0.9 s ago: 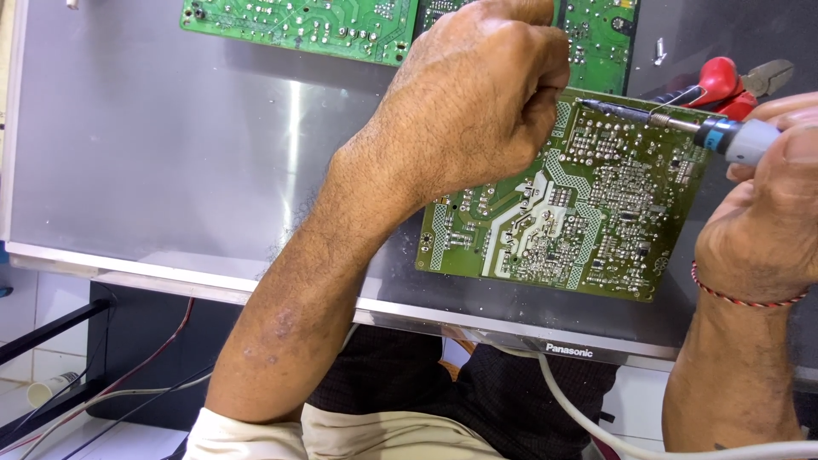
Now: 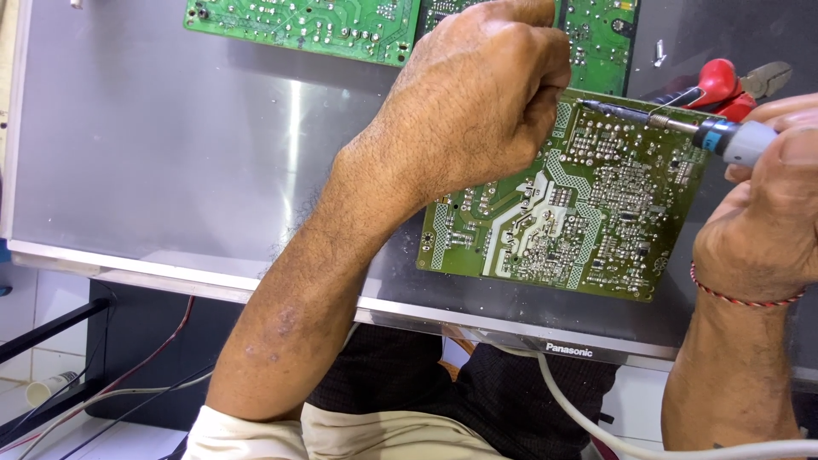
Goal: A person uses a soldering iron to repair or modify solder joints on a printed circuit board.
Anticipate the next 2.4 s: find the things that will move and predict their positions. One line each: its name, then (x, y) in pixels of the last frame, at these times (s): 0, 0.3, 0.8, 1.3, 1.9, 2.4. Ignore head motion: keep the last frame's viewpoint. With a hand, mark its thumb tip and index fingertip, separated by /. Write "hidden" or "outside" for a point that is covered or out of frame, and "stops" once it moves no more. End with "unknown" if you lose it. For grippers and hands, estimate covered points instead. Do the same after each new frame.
soldering iron with gray-blue handle: (713, 134) (720, 136) (715, 136) (715, 137) (726, 136) (751, 142)
left hand: (521, 93)/(535, 104) (519, 91)/(534, 103) (522, 92)/(535, 104) (524, 92)/(532, 105) (526, 80)/(532, 92) (537, 57)/(556, 71)
right hand: (791, 130)/(763, 154) (803, 137)/(774, 138) (789, 136)/(765, 143) (794, 135)/(763, 140) (811, 135)/(782, 136) (814, 152)/(790, 153)

